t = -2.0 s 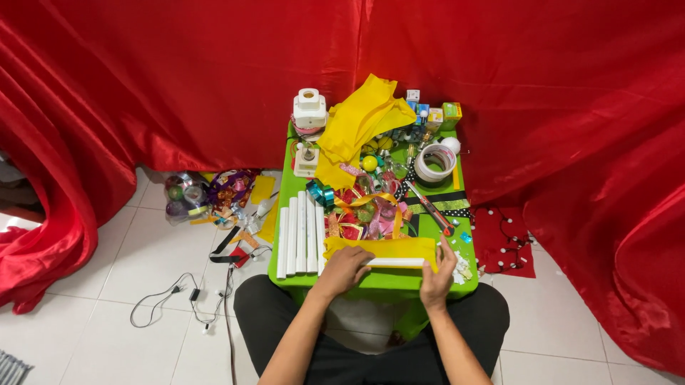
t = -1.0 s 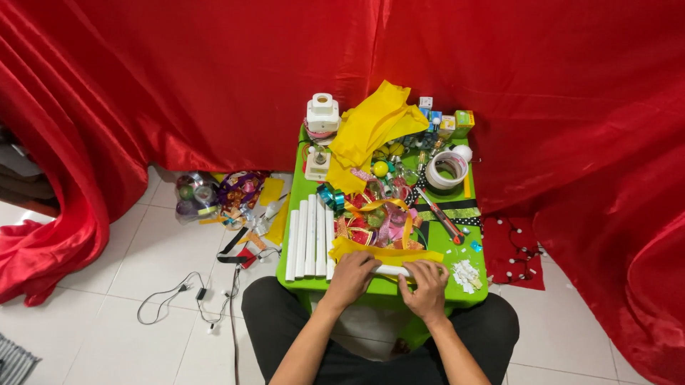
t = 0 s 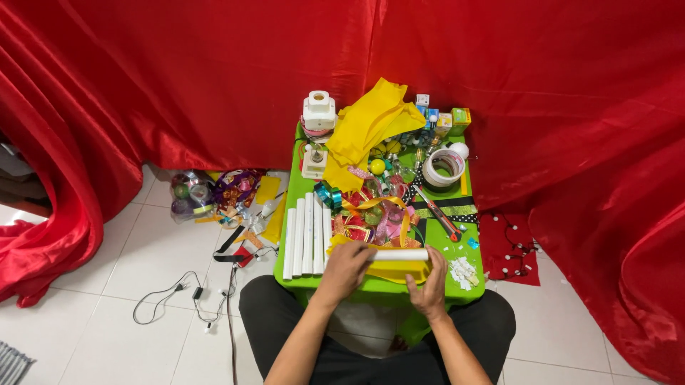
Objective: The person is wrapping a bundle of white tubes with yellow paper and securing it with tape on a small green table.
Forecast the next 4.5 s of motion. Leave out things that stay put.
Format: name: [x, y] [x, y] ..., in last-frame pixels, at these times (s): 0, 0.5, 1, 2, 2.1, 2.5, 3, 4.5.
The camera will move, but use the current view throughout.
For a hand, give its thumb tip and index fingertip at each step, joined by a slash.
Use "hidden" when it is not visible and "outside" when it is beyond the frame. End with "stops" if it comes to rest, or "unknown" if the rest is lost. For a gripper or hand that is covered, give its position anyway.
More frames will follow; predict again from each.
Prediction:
white tube: [387, 255] [324, 227] [304, 227] [314, 225] [309, 232] stops
yellow paper strip: [385, 268] [375, 261] [372, 262] [394, 283] [395, 282] [395, 294] [423, 308] [380, 275]
left hand: [369, 261]/[373, 249] [315, 247]/[312, 235] [307, 245]/[298, 238] [326, 238]/[311, 225] [337, 250]/[329, 236] [386, 315]/[379, 275] [366, 311]/[377, 293] [344, 272]/[340, 259]
right hand: [407, 274]/[429, 248] [404, 265]/[419, 245] [410, 261]/[410, 253] [420, 258]/[419, 257] [421, 258]/[420, 256] [411, 277]/[409, 268] [436, 290]/[437, 281] [420, 271]/[419, 258]

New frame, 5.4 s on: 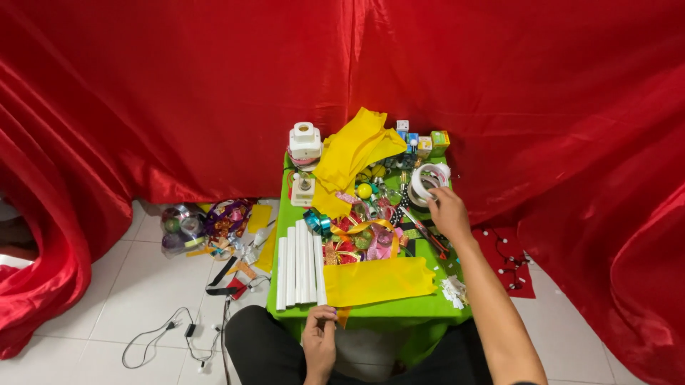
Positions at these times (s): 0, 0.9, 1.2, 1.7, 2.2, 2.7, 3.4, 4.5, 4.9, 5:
white tape roll: [429, 182] [381, 320] [386, 337] [381, 313] [365, 312] [367, 313] [367, 299] [363, 296] stops
red and black utility knife: [427, 235] [427, 235] [427, 235] [427, 235] [422, 231] [436, 229] [425, 306] [413, 319] [419, 322] [417, 325]
left hand: [331, 320]/[333, 319] [372, 343]/[374, 322] [371, 338]/[376, 314] [380, 339]/[384, 324] [362, 328]/[367, 322] [354, 320]/[365, 324] [363, 314]/[369, 317] [362, 317]/[372, 304] stops
right hand: [431, 203]/[431, 193] [409, 330]/[412, 335] [398, 358]/[397, 345] [381, 352]/[382, 333] [431, 242]/[435, 230] [440, 240]/[444, 231] [428, 322]/[430, 303] [417, 337]/[420, 317] [424, 345]/[433, 324] [430, 346]/[433, 327]

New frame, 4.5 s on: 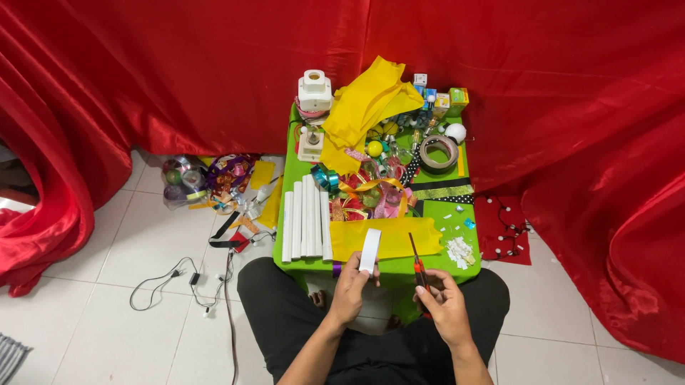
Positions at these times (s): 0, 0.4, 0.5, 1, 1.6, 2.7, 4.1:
left hand: [367, 271]/[377, 260] [369, 270]/[379, 256] [368, 267]/[379, 255] [365, 271]/[367, 253] [367, 266]/[365, 252] [375, 275]/[369, 257] [375, 277]/[369, 263]
right hand: [420, 292]/[423, 274] [426, 300]/[437, 281] [432, 301]/[436, 283] [423, 301]/[428, 282] [426, 301]/[429, 284] [418, 297]/[416, 281] [416, 291]/[414, 277]

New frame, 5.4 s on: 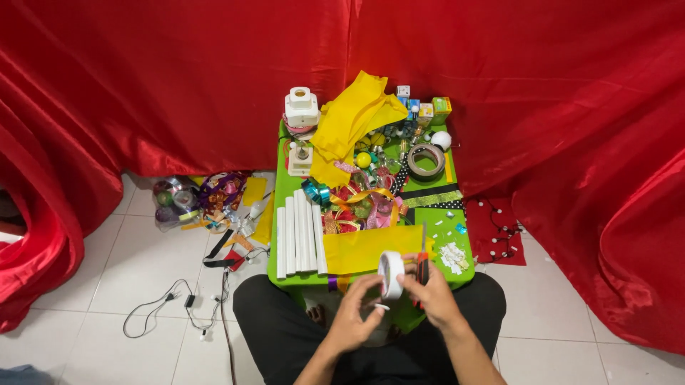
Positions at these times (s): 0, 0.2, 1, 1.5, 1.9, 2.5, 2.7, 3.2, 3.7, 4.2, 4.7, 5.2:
white tape roll: [392, 275] [418, 224] [424, 177] stops
red and black utility knife: [423, 265] [442, 224] [428, 201] [415, 196] [415, 206] stops
small piece of white tape: [381, 307] [348, 295] [338, 299] [347, 301] [352, 278] [375, 289] [376, 290] [375, 290] [379, 289] [379, 290] [383, 292] [429, 250]
left hand: [378, 311]/[382, 282] [351, 301]/[352, 284] [341, 304]/[343, 293] [350, 306]/[351, 295] [355, 284]/[354, 274] [375, 294]/[370, 283] [376, 294]/[369, 283] [375, 294]/[370, 282] [378, 292]/[373, 281] [378, 295]/[374, 281] [377, 299]/[377, 280] [352, 271]/[354, 256]
right hand: [401, 279]/[403, 256] [418, 234]/[426, 216] [427, 208]/[428, 194] [415, 202]/[418, 192] [374, 275]/[368, 270] [387, 289]/[381, 283] [388, 292]/[383, 285] [387, 296]/[384, 287] [389, 293]/[385, 286] [389, 294]/[387, 288] [392, 294]/[391, 288] [430, 256]/[431, 250]

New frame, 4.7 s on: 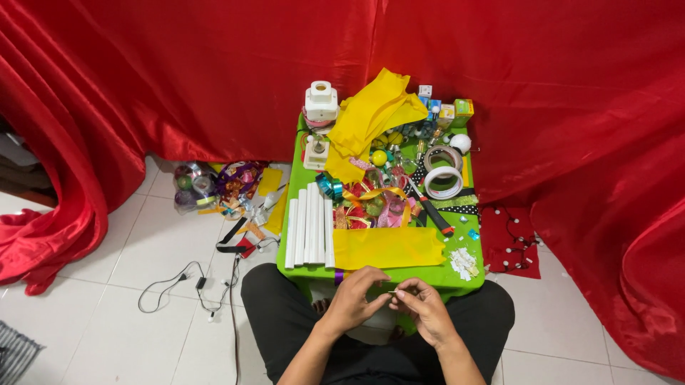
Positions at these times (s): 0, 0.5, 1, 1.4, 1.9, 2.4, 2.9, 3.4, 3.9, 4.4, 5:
white tube: [312, 221] [312, 221] [312, 221] [312, 221] [312, 221] [312, 221] [312, 221] [312, 221] [312, 221] [306, 216] [334, 221]
yellow paper strip: [389, 247] [389, 244] [391, 237] [394, 188] [398, 247] [401, 267] [404, 263] [413, 243] [397, 245] stops
small piece of white tape: [393, 292] [443, 254] [451, 257] [461, 262] [461, 265] [448, 264] hidden hidden hidden hidden [455, 278]
left hand: [386, 298]/[388, 279] [364, 267]/[367, 253] [361, 242]/[360, 237] [363, 194]/[365, 187] [374, 283]/[382, 270] [375, 281]/[378, 269] [375, 281]/[379, 276] [386, 260]/[387, 261] [332, 257]/[322, 244] [319, 252]/[305, 248] [312, 259]/[301, 250]
right hand: [401, 294]/[401, 288] [444, 260]/[446, 254] [457, 261]/[459, 255] [469, 268]/[471, 262] [467, 269]/[470, 264] [454, 269]/[456, 265] [474, 270]/[476, 269] [488, 258]/[490, 257] [463, 280]/[467, 275] [442, 275]/[447, 270] [460, 284]/[464, 281]

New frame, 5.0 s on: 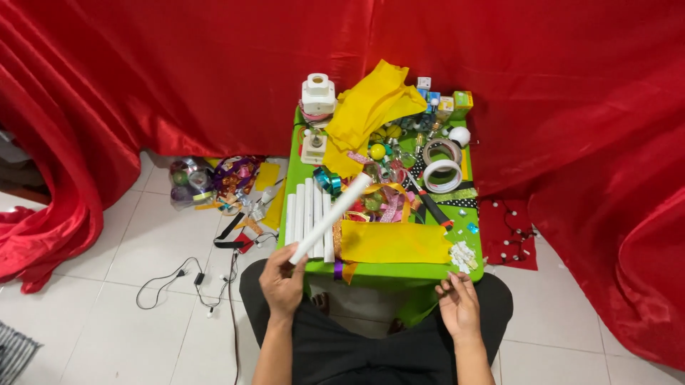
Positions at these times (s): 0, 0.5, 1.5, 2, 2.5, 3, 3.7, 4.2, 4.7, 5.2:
white tube: [330, 219] [402, 255] [304, 216] stops
small piece of white tape: [451, 274] [468, 285] [444, 279] [402, 260] [396, 260] stops
left hand: [308, 258]/[297, 249] [363, 267]/[364, 254] [314, 250]/[302, 247] [316, 244]/[305, 241] [368, 274]/[375, 266] [386, 280]/[387, 265] [383, 279]/[387, 263] [383, 278]/[388, 263] [383, 281]/[392, 262] [384, 281]/[393, 262]
right hand: [455, 280]/[459, 277] [472, 291]/[478, 286] [449, 284]/[453, 280] [405, 264]/[406, 261] stops

